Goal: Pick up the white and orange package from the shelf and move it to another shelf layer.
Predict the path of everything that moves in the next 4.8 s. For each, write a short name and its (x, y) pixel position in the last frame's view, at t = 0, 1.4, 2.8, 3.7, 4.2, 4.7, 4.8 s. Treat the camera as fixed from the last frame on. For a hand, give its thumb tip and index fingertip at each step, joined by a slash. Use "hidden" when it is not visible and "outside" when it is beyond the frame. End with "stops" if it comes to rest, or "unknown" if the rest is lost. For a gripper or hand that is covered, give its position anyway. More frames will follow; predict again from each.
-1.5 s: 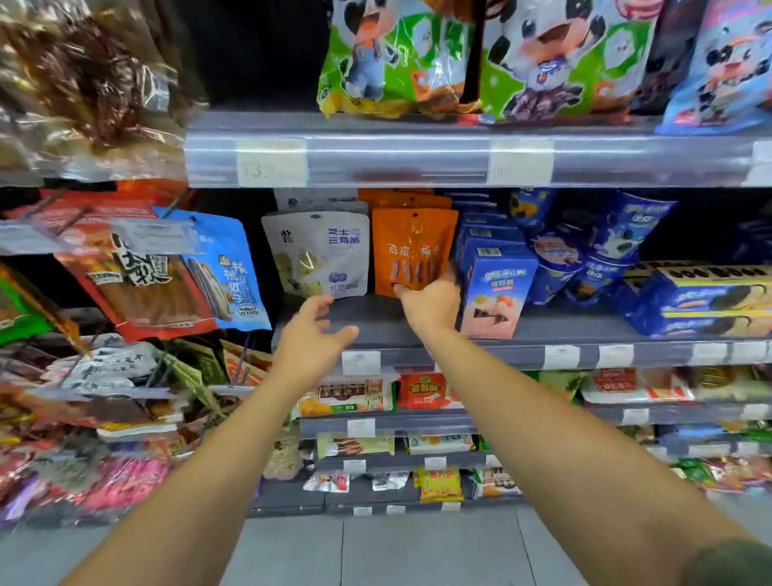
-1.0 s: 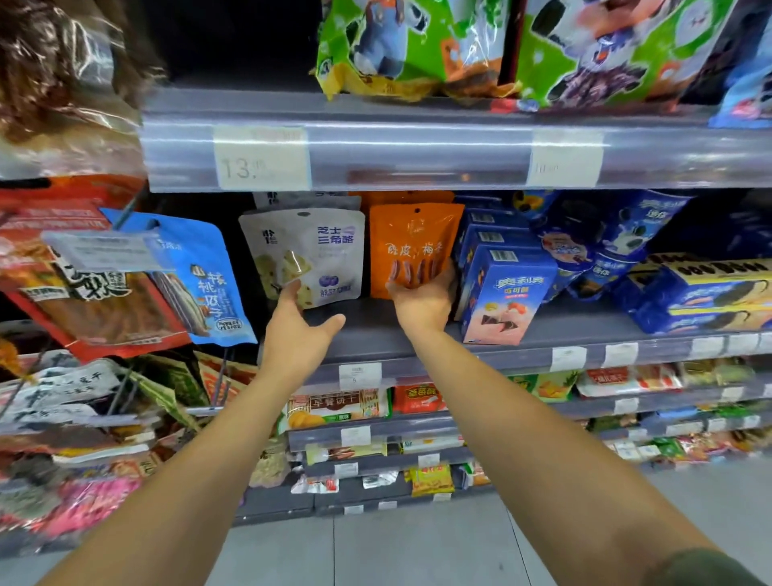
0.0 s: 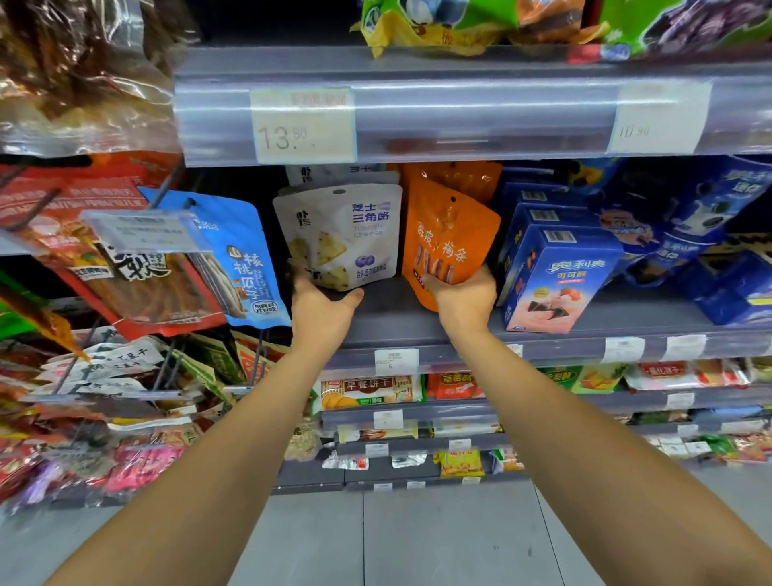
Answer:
white cheese snack pouch: (341, 236) (364, 236) hidden outside outside outside outside
orange plum snack pouch: (446, 242) (474, 271) hidden hidden outside outside outside
left hand: (359, 286)/(295, 259) (374, 256)/(341, 258) unknown
right hand: (421, 272)/(454, 262) (455, 296)/(477, 290) unknown

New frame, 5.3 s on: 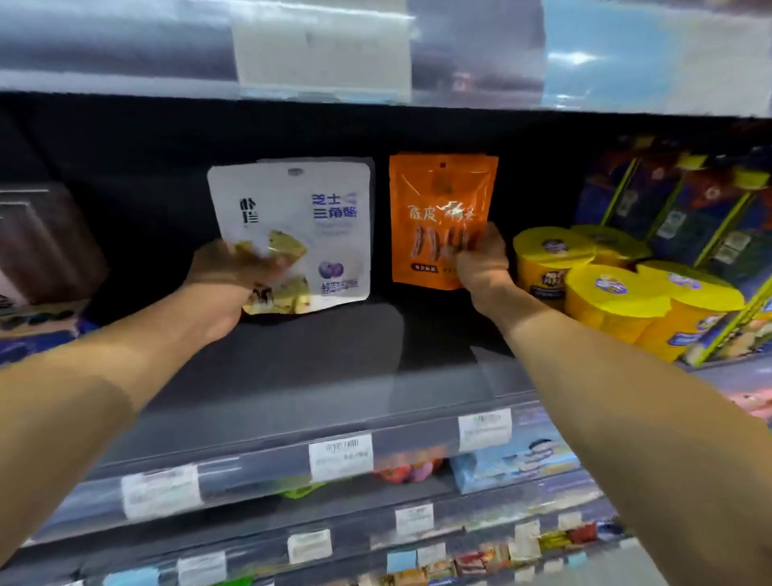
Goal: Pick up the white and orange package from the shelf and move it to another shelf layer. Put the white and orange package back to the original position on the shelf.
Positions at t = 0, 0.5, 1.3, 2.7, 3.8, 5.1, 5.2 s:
white cheese snack pouch: (293, 236) (310, 227) (331, 234) stops
left hand: (294, 268)/(283, 252) (309, 252)/(301, 228) (320, 261)/(314, 238) (286, 338)/(270, 312) unknown
right hand: (435, 242)/(460, 222) (446, 247)/(467, 224) (446, 261)/(479, 234) (414, 375)/(422, 342) unknown

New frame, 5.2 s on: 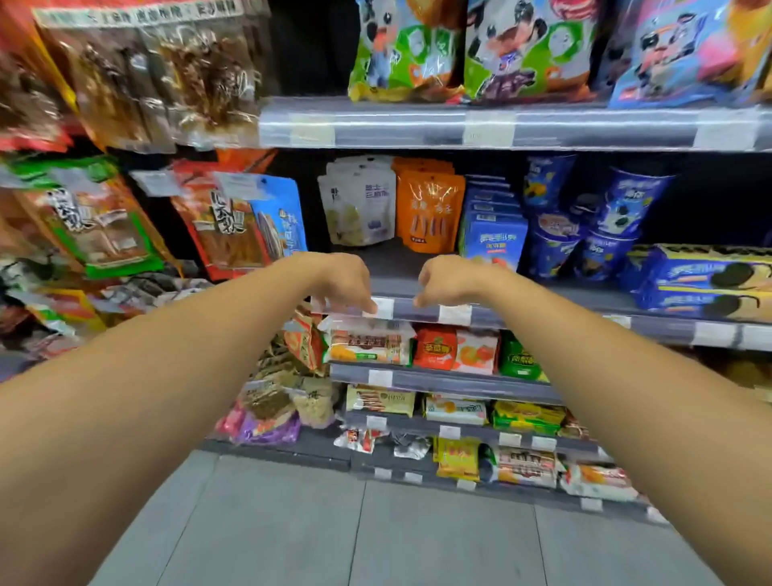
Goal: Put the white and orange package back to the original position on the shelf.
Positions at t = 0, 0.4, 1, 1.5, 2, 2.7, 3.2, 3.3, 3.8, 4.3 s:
white cheese snack pouch: (358, 207) (358, 207) (358, 207) (353, 206) (360, 207) (370, 216) (351, 242) (347, 248) (541, 334) outside
orange plum snack pouch: (429, 211) (429, 211) (433, 208) (417, 213) (420, 223) (424, 231) (425, 250) (436, 260) outside hidden
left hand: (376, 309)/(359, 306) (377, 254)/(353, 243) (367, 252)/(342, 230) (363, 243)/(330, 224) (367, 231)/(333, 215) (373, 236)/(352, 231) (354, 270)/(342, 258) (351, 278)/(343, 267) (529, 388)/(520, 366) outside
right hand: (414, 298)/(430, 292) (401, 236)/(432, 228) (411, 230)/(457, 226) (405, 235)/(428, 229) (406, 244)/(422, 239) (409, 252)/(422, 246) (404, 272)/(428, 265) (414, 285)/(437, 276) (756, 489)/outside outside

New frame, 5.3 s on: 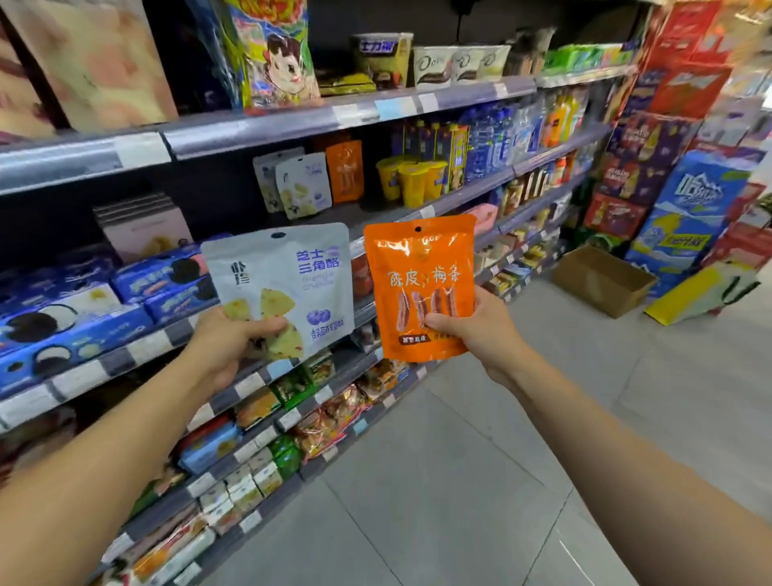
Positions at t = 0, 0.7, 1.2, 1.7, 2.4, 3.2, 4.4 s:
white cheese snack pouch: (282, 291) (319, 219) (314, 193) (315, 185) (303, 187) (312, 192) (334, 175)
orange plum snack pouch: (421, 289) (410, 207) (378, 178) (359, 179) stops
left hand: (284, 326)/(277, 309) (322, 245)/(308, 237) (316, 219)/(301, 216) (314, 213)/(298, 209) (301, 215)/(289, 204) (312, 214)/(298, 206) (309, 263)/(287, 255)
right hand: (421, 315)/(436, 287) (410, 228)/(411, 218) (377, 197)/(380, 189) (358, 195)/(364, 189) (359, 197)/(369, 188) (369, 222)/(367, 220) (324, 243)/(313, 233)

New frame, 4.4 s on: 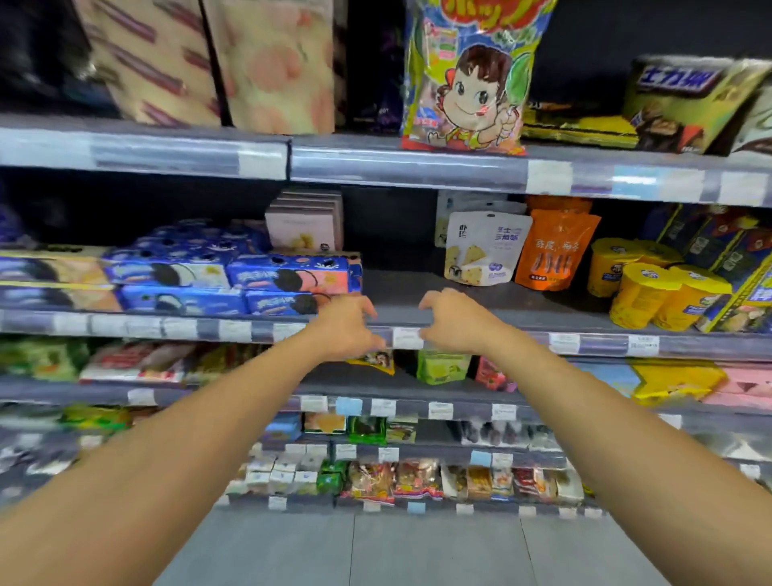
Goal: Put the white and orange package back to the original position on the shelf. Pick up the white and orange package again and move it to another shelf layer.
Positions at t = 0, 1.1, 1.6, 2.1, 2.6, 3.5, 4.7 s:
left hand: (385, 342)/(373, 318) outside outside outside outside outside outside
right hand: (420, 328)/(422, 306) outside outside outside outside outside outside

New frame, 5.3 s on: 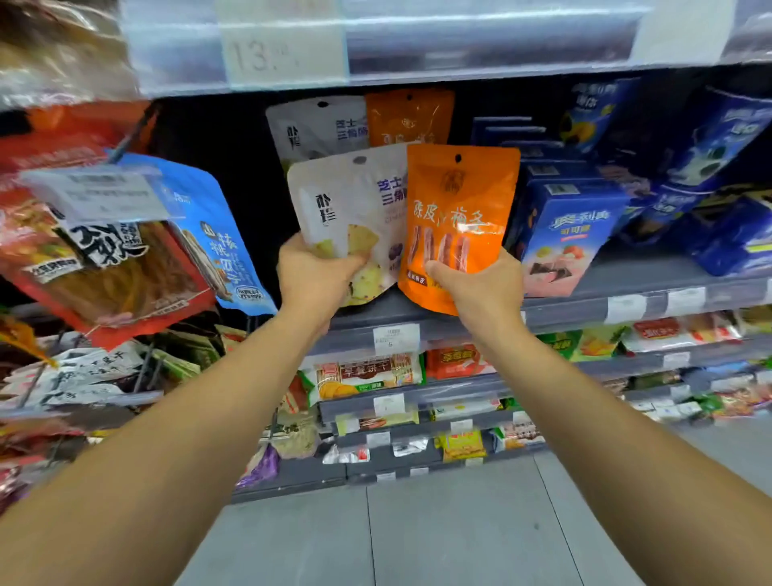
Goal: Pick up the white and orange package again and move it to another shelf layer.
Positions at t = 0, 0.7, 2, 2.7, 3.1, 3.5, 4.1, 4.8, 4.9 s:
white cheese snack pouch: (350, 225) outside outside outside outside outside outside outside outside
orange plum snack pouch: (457, 227) outside outside outside outside outside outside outside outside
left hand: (370, 254)/(344, 230) outside outside outside outside outside outside outside outside
right hand: (424, 259)/(449, 246) outside outside outside outside outside outside outside outside

